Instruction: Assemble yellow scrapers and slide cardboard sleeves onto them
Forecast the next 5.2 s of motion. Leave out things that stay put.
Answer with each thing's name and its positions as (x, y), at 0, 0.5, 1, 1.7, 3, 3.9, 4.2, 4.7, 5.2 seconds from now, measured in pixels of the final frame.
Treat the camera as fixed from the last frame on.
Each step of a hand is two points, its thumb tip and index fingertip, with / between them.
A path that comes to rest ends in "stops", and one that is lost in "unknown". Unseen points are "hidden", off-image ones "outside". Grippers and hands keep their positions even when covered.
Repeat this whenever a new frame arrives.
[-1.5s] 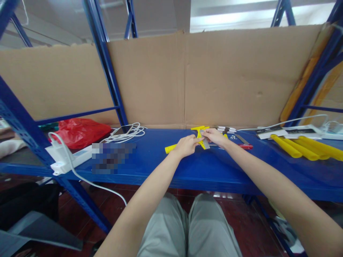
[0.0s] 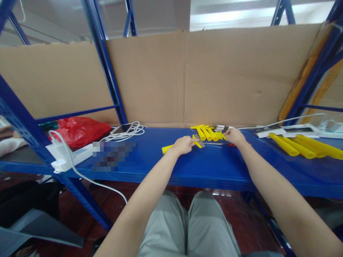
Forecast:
yellow clamp plate: (224, 136) (224, 136) (226, 133) (217, 134) (200, 141) (201, 141) stops
left hand: (193, 143)/(198, 140) (194, 144)/(199, 140) (194, 145)/(199, 140) (194, 145)/(198, 140) (194, 145)/(196, 131) (195, 144)/(199, 140) (196, 142)/(201, 140) stops
right hand: (224, 134)/(223, 136) (222, 139)/(227, 136) (227, 135)/(231, 133) (214, 128)/(213, 128) (200, 136)/(204, 138) (202, 133)/(204, 134) (201, 136)/(204, 137) (215, 131)/(214, 134) (231, 138)/(228, 136)

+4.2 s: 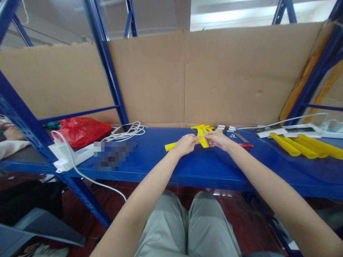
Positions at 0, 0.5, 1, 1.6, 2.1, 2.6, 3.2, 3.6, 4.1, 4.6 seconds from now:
metal scraper blade: (206, 138) (206, 139) (207, 140) (206, 141) (206, 141) (206, 144) (206, 144) (208, 147) stops
yellow clamp plate: (203, 140) (203, 140) (203, 141) (203, 142) (202, 142) (202, 144) (203, 144) (204, 147) stops
left hand: (196, 142)/(201, 140) (199, 143)/(202, 138) (198, 144)/(203, 138) (198, 144)/(203, 139) (197, 144)/(202, 139) (198, 146)/(203, 141) (198, 147)/(203, 142) (200, 149)/(204, 146) stops
right hand: (202, 136)/(205, 137) (216, 131)/(214, 134) (232, 138)/(229, 136) (229, 138)/(229, 136) (230, 137)/(230, 138) (229, 138)/(225, 139) (226, 139)/(226, 140) (208, 137)/(206, 138) (205, 140)/(204, 142) (204, 141)/(204, 141)

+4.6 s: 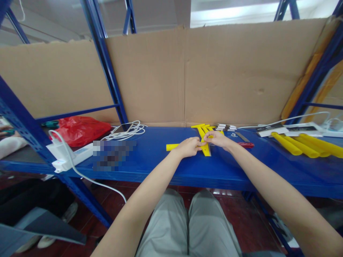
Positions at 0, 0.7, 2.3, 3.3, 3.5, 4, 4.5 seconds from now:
yellow clamp plate: (205, 148) (206, 148) (206, 147) (203, 143) (204, 142) (203, 140) (203, 138)
left hand: (200, 149)/(205, 146) (201, 148)/(205, 147) (200, 147)/(205, 144) (197, 144)/(200, 137) (198, 144)/(200, 138) (196, 142)/(199, 134) (195, 140)/(200, 136)
right hand: (204, 140)/(204, 140) (203, 139)/(204, 141) (204, 138)/(205, 138) (201, 144)/(202, 141) (202, 143)/(202, 141) (200, 139)/(202, 141) (200, 132)/(204, 139)

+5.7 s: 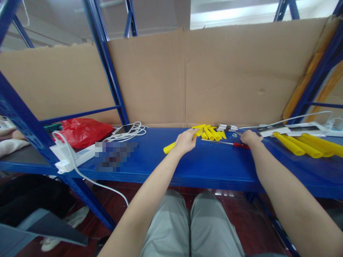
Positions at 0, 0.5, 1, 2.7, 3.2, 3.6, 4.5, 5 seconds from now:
yellow scraper handle: (181, 142) (175, 133) (185, 151) stops
yellow clamp plate: (198, 132) (170, 115) (190, 134) (194, 136) stops
left hand: (194, 136)/(200, 130) (176, 118)/(177, 123) (193, 139)/(192, 137) (197, 141)/(196, 141) stops

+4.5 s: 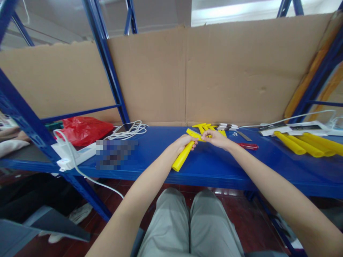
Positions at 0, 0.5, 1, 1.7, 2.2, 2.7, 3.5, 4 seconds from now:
yellow scraper handle: (185, 151) (185, 151) (185, 150) (185, 151) (185, 151) (180, 148) (175, 148) (176, 149)
yellow clamp plate: (196, 136) (196, 134) (197, 133) (196, 133) (196, 134) (185, 132) (180, 133) (181, 133)
red-handled screwdriver: (240, 145) (240, 145) (240, 145) (240, 145) (240, 145) (240, 145) (218, 139) (216, 140)
left hand: (198, 141)/(198, 140) (198, 140)/(197, 139) (199, 139)/(199, 138) (198, 139)/(198, 137) (197, 140)/(198, 139) (187, 138)/(187, 137) (181, 139)/(184, 139) (183, 140)/(185, 140)
right hand: (200, 137)/(203, 139) (199, 137)/(201, 137) (200, 136)/(203, 137) (200, 135)/(203, 136) (200, 136)/(202, 137) (229, 139)/(237, 141) (221, 144)/(225, 141) (220, 144)/(222, 141)

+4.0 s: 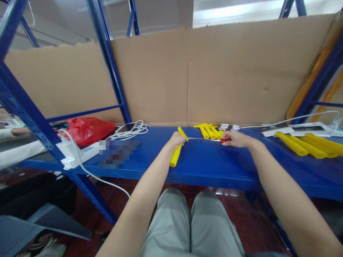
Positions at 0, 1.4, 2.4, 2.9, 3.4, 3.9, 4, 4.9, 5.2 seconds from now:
right hand: (221, 144)/(223, 141) (221, 141)/(222, 141) (214, 147)/(221, 143) (213, 146)/(220, 143) (212, 146)/(220, 141) stops

